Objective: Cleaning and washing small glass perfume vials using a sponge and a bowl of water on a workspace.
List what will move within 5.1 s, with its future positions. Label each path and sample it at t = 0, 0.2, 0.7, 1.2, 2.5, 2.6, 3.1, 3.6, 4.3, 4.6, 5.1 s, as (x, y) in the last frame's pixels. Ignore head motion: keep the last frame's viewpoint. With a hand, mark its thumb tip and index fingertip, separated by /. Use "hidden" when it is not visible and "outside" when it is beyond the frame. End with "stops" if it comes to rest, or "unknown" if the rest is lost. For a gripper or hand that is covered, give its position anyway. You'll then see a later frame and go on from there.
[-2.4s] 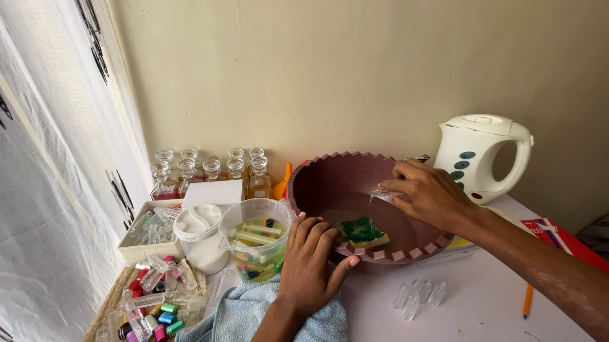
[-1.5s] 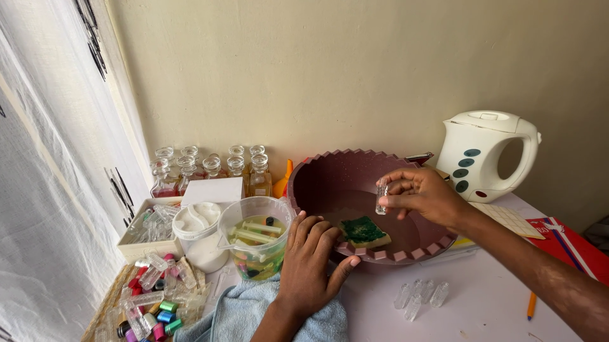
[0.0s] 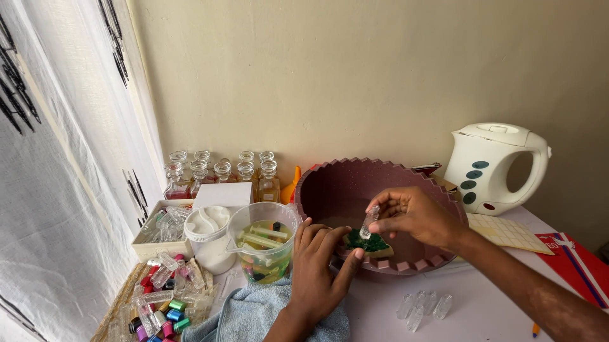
small clear glass vial: (369, 221) (357, 225) (353, 225) (389, 183) (393, 172) (400, 156) (381, 180) (395, 158) (402, 148) (413, 141) (389, 157)
left hand: (359, 250)/(350, 231) (358, 242)/(354, 237) (349, 238)/(346, 245) (351, 243)/(347, 226) (308, 320)/(305, 282) (301, 307)/(302, 297) (307, 309)/(297, 286) (294, 287)/(288, 304) (301, 291)/(277, 316) (299, 285)/(275, 316) (298, 298)/(282, 313)
right hand: (369, 229)/(370, 215) (357, 233)/(357, 212) (356, 252)/(353, 205) (382, 204)/(394, 159) (392, 190)/(396, 151) (391, 183)/(397, 149) (389, 191)/(387, 173) (398, 169)/(411, 164) (402, 158)/(413, 138) (404, 153)/(413, 136) (387, 176)/(392, 142)

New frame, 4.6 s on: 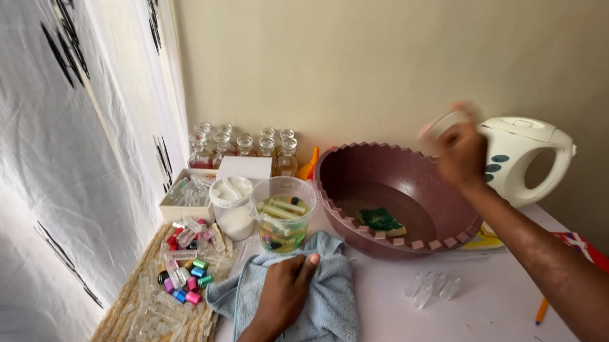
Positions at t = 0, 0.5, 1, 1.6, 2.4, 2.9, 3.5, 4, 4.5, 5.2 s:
small clear glass vial: (441, 124) (414, 140) (427, 129) (430, 128) (396, 166) (388, 171) (390, 169) (410, 134) (379, 172) (421, 125)
left hand: (317, 255)/(293, 279) (314, 267)/(299, 278) (311, 250)/(291, 277) (312, 264)/(301, 262) (318, 261)/(288, 268) (315, 259)/(292, 264) (305, 257)/(306, 256) (308, 259)/(302, 263) (306, 255)/(295, 262) (306, 253)/(297, 257)
right hand: (430, 136)/(441, 120) (410, 159)/(419, 125) (406, 147)/(430, 133) (415, 150)/(435, 142) (399, 170)/(401, 162) (397, 170)/(411, 166) (397, 167)/(414, 166) (395, 155)/(419, 153) (387, 181)/(381, 153) (410, 146)/(438, 147)

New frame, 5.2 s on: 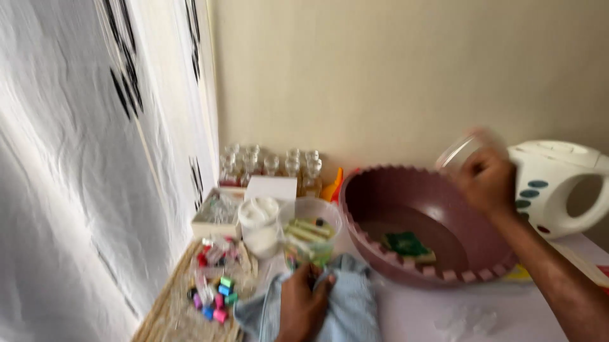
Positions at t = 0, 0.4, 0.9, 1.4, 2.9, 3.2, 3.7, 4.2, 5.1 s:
small clear glass vial: (455, 153) (421, 193) (440, 157) (420, 201) (476, 151) (428, 214) (467, 173) (460, 200) (439, 242)
left hand: (335, 281)/(326, 285) (336, 285)/(327, 289) (336, 284)/(333, 275) (334, 284)/(332, 275) (330, 268)/(316, 299) (330, 274)/(316, 300) (329, 275)/(315, 298) (332, 274)/(321, 296) (332, 274)/(325, 293)
right hand: (443, 174)/(474, 175) (432, 194)/(446, 194) (424, 187)/(447, 201) (430, 206)/(431, 197) (465, 172)/(486, 144) (432, 231)/(428, 196) (464, 168)/(456, 160) (449, 208)/(448, 207) (441, 252)/(438, 243)

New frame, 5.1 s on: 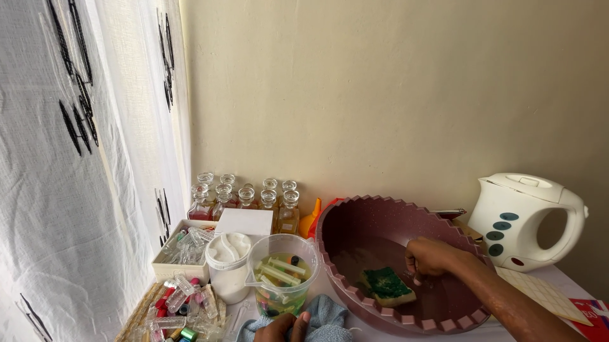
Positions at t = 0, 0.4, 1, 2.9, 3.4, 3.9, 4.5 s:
small clear glass vial: (418, 276) (412, 277) (411, 272) (419, 192) (427, 189) (436, 187) (432, 182)
right hand: (420, 286)/(417, 276) (417, 290)/(416, 280) (407, 270)/(407, 268) (413, 201)/(416, 166) (423, 191)/(434, 169) (423, 198)/(438, 172) (414, 198)/(437, 162)

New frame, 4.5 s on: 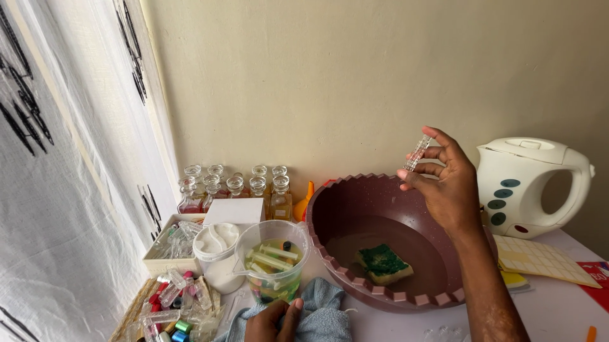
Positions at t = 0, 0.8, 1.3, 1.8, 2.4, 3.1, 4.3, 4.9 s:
small clear glass vial: (418, 153) (456, 125) (452, 141) (414, 169) (472, 119) (412, 203) (422, 203) (412, 217)
left hand: (301, 302)/(283, 329) (301, 299)/(284, 329) (300, 303)/(283, 332) (302, 303)/(286, 328) (302, 301)/(288, 326) (302, 299)/(287, 329) (303, 305)/(293, 337) (300, 310)/(291, 337)
right hand: (400, 172)/(423, 130) (438, 131)/(466, 113) (439, 158)/(468, 171) (413, 177)/(414, 149) (453, 129)/(488, 110) (423, 213)/(407, 195) (432, 206)/(443, 200) (433, 214)/(424, 200)

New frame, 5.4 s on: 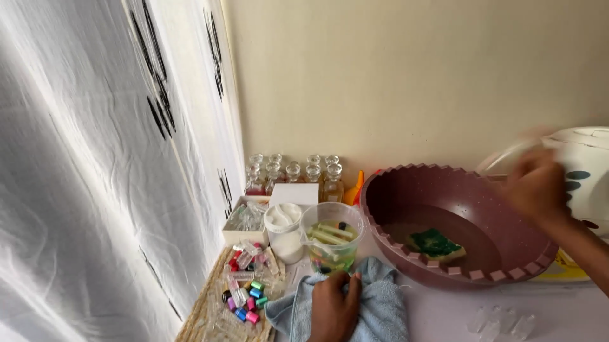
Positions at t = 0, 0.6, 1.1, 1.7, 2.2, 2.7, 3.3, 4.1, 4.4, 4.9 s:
small clear glass vial: (504, 157) (491, 147) (539, 117) (455, 187) (471, 174) (484, 189) (500, 180) (398, 272) (363, 288) (365, 290)
left hand: (355, 271)/(346, 294) (356, 269)/(347, 293) (356, 269)/(347, 292) (355, 268)/(347, 291) (355, 267)/(345, 290) (354, 265)/(346, 289) (353, 263)/(344, 288) (367, 286)/(348, 274) (358, 284)/(353, 280) (356, 296)/(360, 299)
right hand: (511, 166)/(531, 150) (497, 153)/(528, 137) (516, 138)/(518, 155) (455, 190)/(474, 175) (458, 168)/(460, 156) (481, 192)/(491, 193) (478, 183)/(482, 184) (382, 278)/(385, 255) (364, 293)/(369, 284) (369, 288)/(375, 286)

